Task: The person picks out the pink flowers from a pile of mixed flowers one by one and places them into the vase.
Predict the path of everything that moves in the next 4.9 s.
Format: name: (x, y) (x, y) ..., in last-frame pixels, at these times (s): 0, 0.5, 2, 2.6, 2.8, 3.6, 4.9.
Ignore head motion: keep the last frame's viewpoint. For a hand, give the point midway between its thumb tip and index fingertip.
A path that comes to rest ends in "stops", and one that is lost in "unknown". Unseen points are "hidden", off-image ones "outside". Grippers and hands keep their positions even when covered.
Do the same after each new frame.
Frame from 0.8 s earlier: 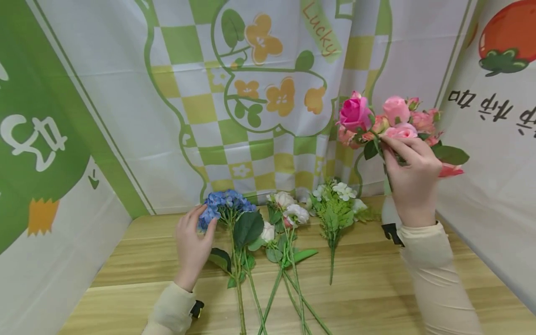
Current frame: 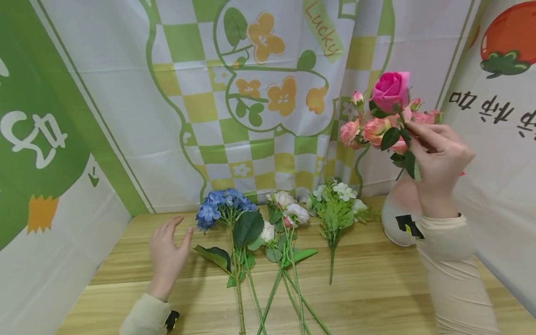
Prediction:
magenta rose: (391, 91) (317, 131) (347, 92) (378, 61) (389, 59) (384, 71) (423, 75)
left hand: (183, 221) (173, 223) (166, 224) stops
right hand: (397, 126) (353, 141) (380, 119) (395, 102) (405, 100) (401, 110) (422, 124)

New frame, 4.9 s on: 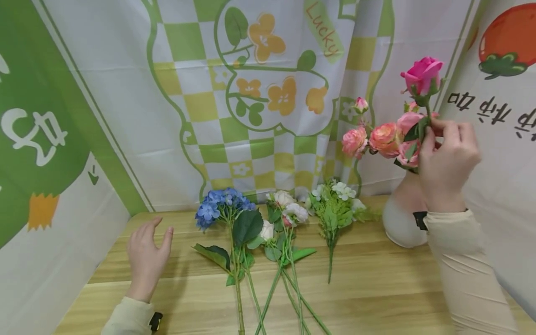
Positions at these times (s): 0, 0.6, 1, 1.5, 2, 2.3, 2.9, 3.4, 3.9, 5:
magenta rose: (422, 75) (439, 75) (457, 65) (427, 73) (401, 94) (456, 73) (459, 95) (446, 98) (442, 100) (451, 101)
right hand: (421, 124) (425, 126) (433, 119) (426, 119) (413, 124) (437, 121) (437, 139) (431, 141) (429, 143) (367, 172)

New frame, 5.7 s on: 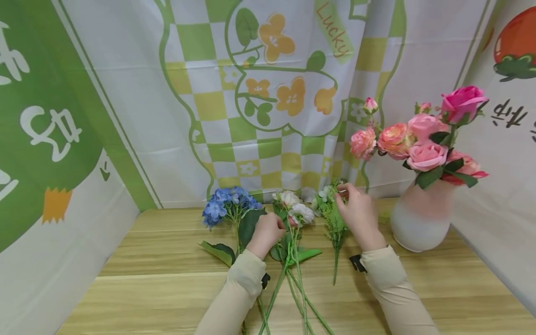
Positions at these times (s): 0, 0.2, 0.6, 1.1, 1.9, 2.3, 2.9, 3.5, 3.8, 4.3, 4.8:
pink tulip: (292, 221) (292, 221) (297, 221) (299, 219) (284, 170) (259, 157) (234, 163) (255, 173) (266, 177) (276, 183) (278, 189)
left hand: (276, 231) (277, 234) (288, 234) (289, 223) (283, 190) (263, 177) (249, 178) (270, 188) (279, 192) (286, 198) (290, 199)
right hand: (327, 190) (326, 192) (330, 190) (331, 190) (334, 189) (335, 188) (322, 188) (301, 201) (296, 203) (294, 210) (297, 208)

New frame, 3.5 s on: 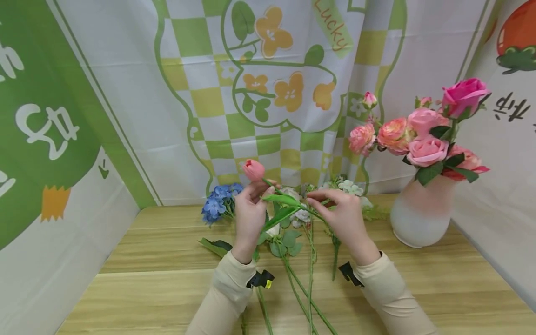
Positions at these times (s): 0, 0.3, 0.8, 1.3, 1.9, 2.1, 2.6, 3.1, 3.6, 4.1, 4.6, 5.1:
pink tulip: (253, 169) (264, 174) (274, 179) (276, 186) (329, 174) (346, 169) (391, 136) (414, 110) (412, 87) (425, 75) (395, 85) (410, 98)
left hand: (268, 185) (277, 189) (284, 194) (288, 195) (264, 195) (256, 197) (235, 200) (227, 201) (217, 204) stops
right hand: (299, 197) (294, 200) (292, 207) (296, 205) (341, 188) (358, 180) (398, 158) (417, 134) (418, 112) (427, 102) (413, 104) (417, 110)

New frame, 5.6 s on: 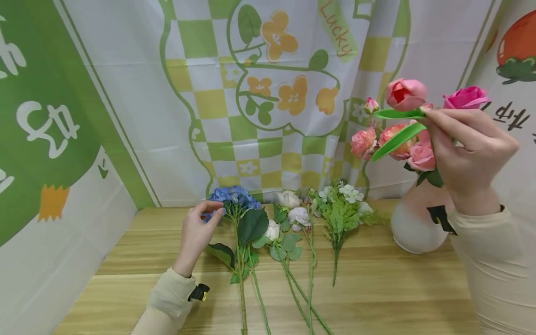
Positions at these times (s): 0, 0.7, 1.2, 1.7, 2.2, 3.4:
pink tulip: (406, 94) (402, 114) (430, 93) (458, 91) (456, 101) hidden
right hand: (416, 113) (417, 133) (443, 129) (452, 138) (449, 149) unknown

